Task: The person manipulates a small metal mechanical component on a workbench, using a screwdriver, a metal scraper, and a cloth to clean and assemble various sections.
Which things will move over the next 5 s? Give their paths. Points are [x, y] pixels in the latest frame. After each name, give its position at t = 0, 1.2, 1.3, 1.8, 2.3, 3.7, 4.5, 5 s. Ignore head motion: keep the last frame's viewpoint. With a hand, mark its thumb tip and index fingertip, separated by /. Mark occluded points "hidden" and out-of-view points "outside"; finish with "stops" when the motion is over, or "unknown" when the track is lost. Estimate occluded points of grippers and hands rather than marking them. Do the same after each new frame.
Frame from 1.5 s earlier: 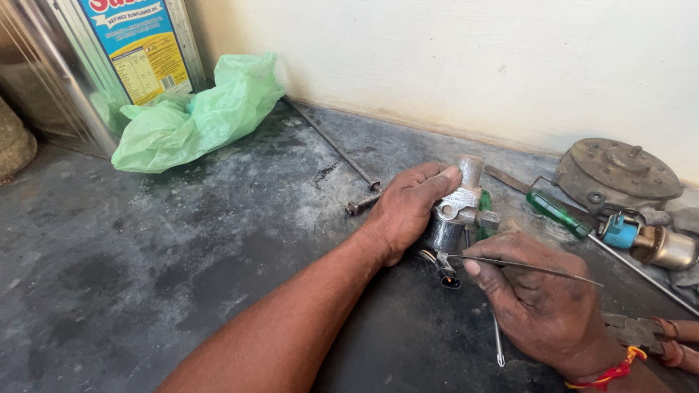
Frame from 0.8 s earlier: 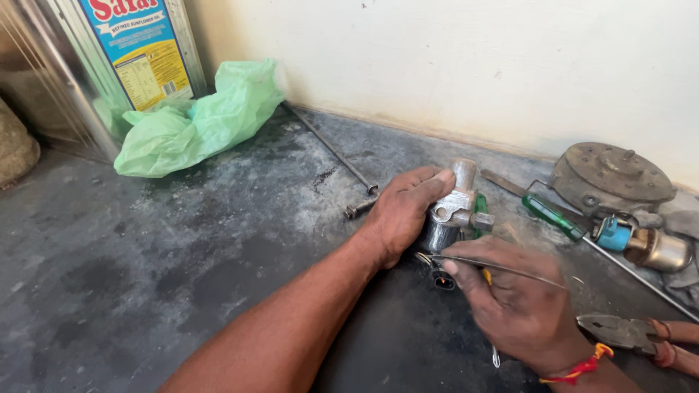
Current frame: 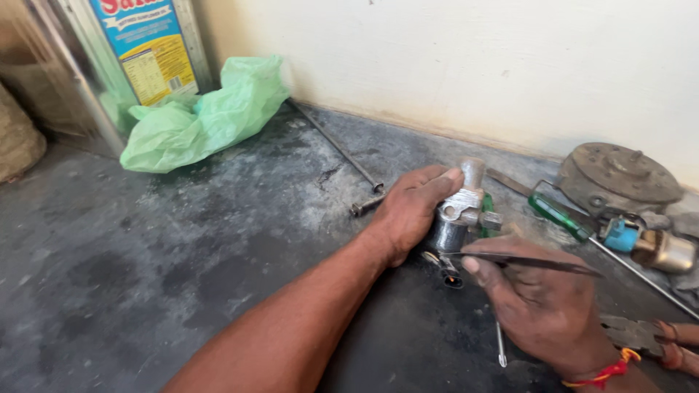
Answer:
flat hacksaw blade scraper: [522, 261] [522, 256] [533, 253] [526, 254] [521, 258] [537, 233] [522, 243] [503, 236]
left hand: [454, 176]/[464, 188] [455, 176]/[466, 192] [452, 174]/[466, 188] [458, 178]/[469, 193] [463, 181]/[469, 194] [478, 232]/[463, 185] [485, 223]/[463, 170] [488, 221]/[471, 172]
right hand: [471, 255]/[469, 244] [471, 253]/[470, 245] [479, 257]/[484, 249] [465, 257]/[466, 248] [462, 262]/[464, 253] [482, 259]/[477, 246] [476, 257]/[476, 239] [472, 259]/[472, 245]

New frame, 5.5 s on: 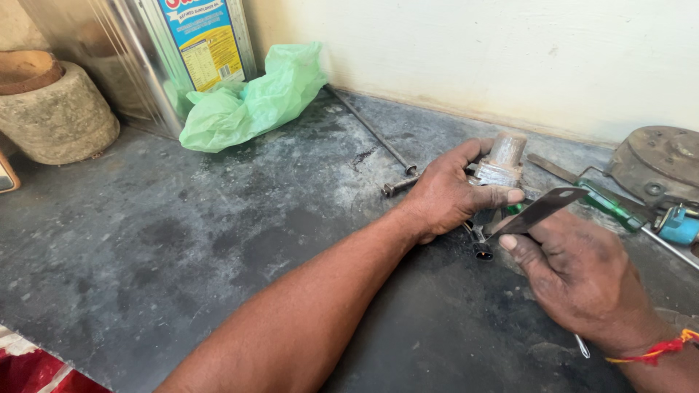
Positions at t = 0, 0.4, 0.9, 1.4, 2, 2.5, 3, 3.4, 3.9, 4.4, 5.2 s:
flat hacksaw blade scraper: [535, 213] [526, 210] [522, 206] [545, 214] [567, 206] [557, 208] [554, 215] [553, 220] [550, 225] [549, 226] [548, 239]
left hand: [520, 198]/[501, 149] [517, 195]/[508, 149] [518, 197]/[505, 150] [515, 184]/[501, 153] [507, 166]/[500, 152] [506, 162]/[504, 153] stops
right hand: [510, 243]/[509, 225] [508, 241]/[513, 213] [501, 237]/[506, 206] [516, 227]/[519, 215] [505, 222]/[507, 216] [503, 229]/[507, 217] [504, 231]/[509, 218] [506, 229]/[505, 215] [500, 234]/[500, 222] [503, 234]/[501, 220] [508, 244]/[505, 233]

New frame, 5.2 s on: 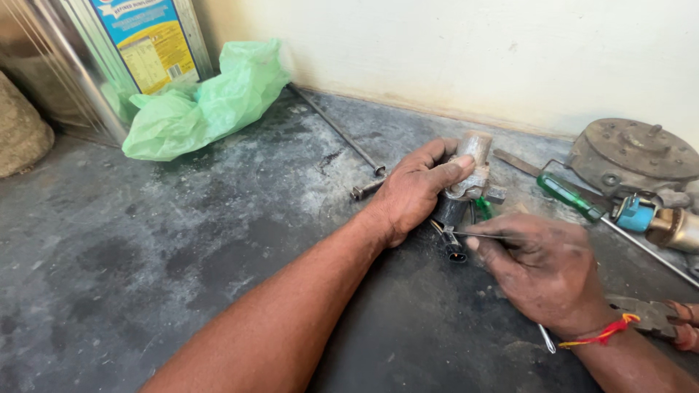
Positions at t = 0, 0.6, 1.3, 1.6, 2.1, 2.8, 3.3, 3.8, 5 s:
flat hacksaw blade scraper: [513, 238] [525, 258] [521, 268] [521, 264] [523, 257] [522, 265] [521, 257] [515, 258] [519, 254]

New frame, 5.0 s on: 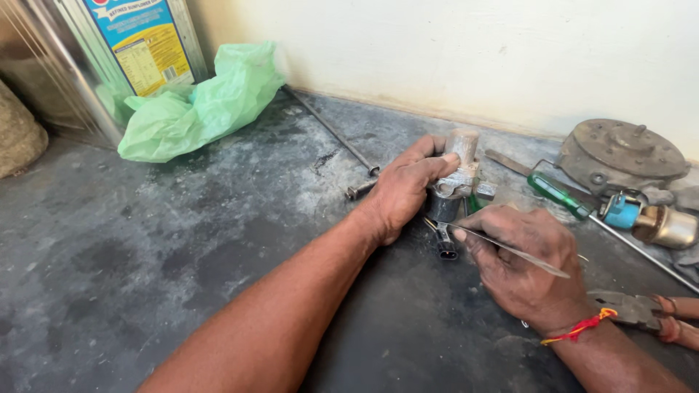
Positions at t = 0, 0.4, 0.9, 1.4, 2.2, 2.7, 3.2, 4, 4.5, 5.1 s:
metal solenoid valve with black connector: [453, 189] [453, 187] [452, 188] [456, 187] [426, 173] [426, 176] [444, 188] [457, 193] [461, 192] [473, 192]
flat hacksaw blade scraper: [509, 250] [512, 249] [508, 257] [511, 249] [567, 225] [555, 235] [547, 255] [553, 203] [532, 203] [604, 190]
left hand: [452, 157]/[463, 151] [451, 158]/[463, 151] [453, 160]/[460, 152] [456, 158]/[466, 151] [425, 135]/[433, 132] [428, 136]/[434, 130] [457, 152]/[451, 148] [449, 164]/[456, 162] [449, 170]/[456, 164] [479, 214]/[467, 174]
right hand: [460, 240]/[464, 232] [459, 239]/[468, 231] [461, 243]/[465, 233] [459, 248]/[464, 238] [489, 216]/[500, 217] [481, 224]/[492, 222] [473, 220]/[475, 197] [483, 212]/[491, 204] [474, 223]/[474, 230] [535, 190]/[526, 195]

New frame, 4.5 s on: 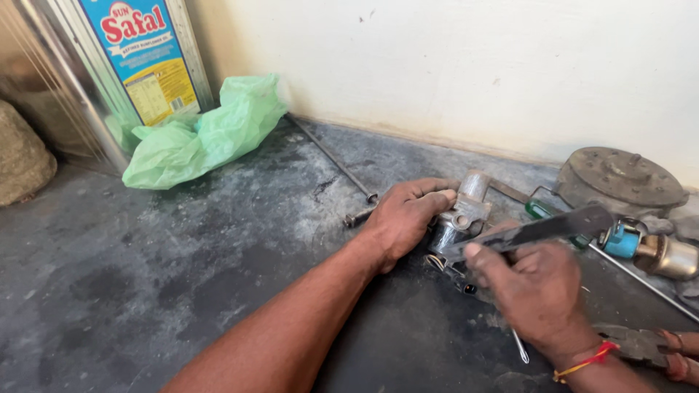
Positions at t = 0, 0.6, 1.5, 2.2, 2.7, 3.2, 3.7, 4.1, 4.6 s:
metal solenoid valve with black connector: [461, 219] [472, 220] [474, 218] [473, 220] [477, 220] [480, 211] [484, 206] [481, 205] [474, 204]
flat hacksaw blade scraper: [532, 233] [604, 221] [592, 219] [596, 217] [576, 219] [584, 224] [576, 228] [582, 236] [572, 235]
left hand: [449, 197]/[456, 191] [478, 243]/[467, 201] [487, 238]/[468, 202] [485, 246]/[467, 199] [481, 255]/[469, 196] [481, 246]/[477, 173] [483, 245]/[479, 160] [480, 241]/[473, 159] [471, 240]/[462, 156]
right hand: [474, 251]/[474, 258] [535, 219]/[527, 224] [526, 215]/[514, 227] [528, 212]/[513, 229] [513, 219]/[500, 234] [521, 225]/[506, 238] [516, 225]/[502, 234] [523, 231]/[506, 239] [510, 228]/[491, 237]

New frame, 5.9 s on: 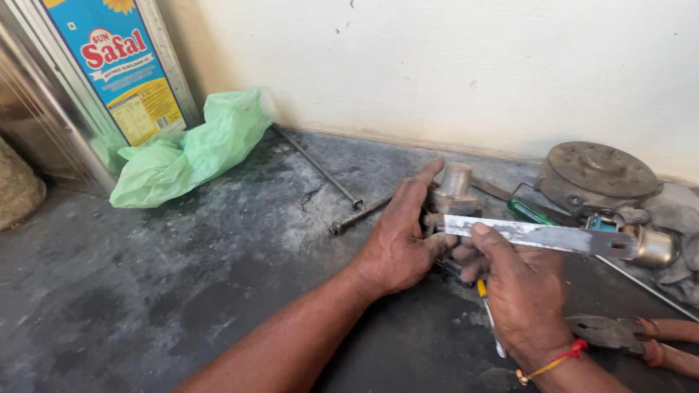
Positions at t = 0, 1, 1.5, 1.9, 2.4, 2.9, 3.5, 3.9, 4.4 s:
flat hacksaw blade scraper: [541, 236] [548, 229] [532, 229] [527, 230] [541, 233] [529, 233] [538, 230] [562, 228] [558, 225]
left hand: [449, 241]/[435, 160] [447, 236]/[441, 150] [440, 237]/[438, 150] [444, 237]/[440, 148] [447, 236]/[440, 147] [435, 239]/[438, 149] [449, 239]/[441, 147] [452, 236]/[435, 142] [441, 242]/[430, 140]
right hand: [478, 229]/[466, 237] [496, 227]/[476, 235] [481, 228]/[462, 246] [476, 228]/[458, 246] [492, 229]/[470, 239] [481, 231]/[458, 255] [485, 225]/[462, 237] [499, 225]/[489, 227] [488, 226]/[495, 227]

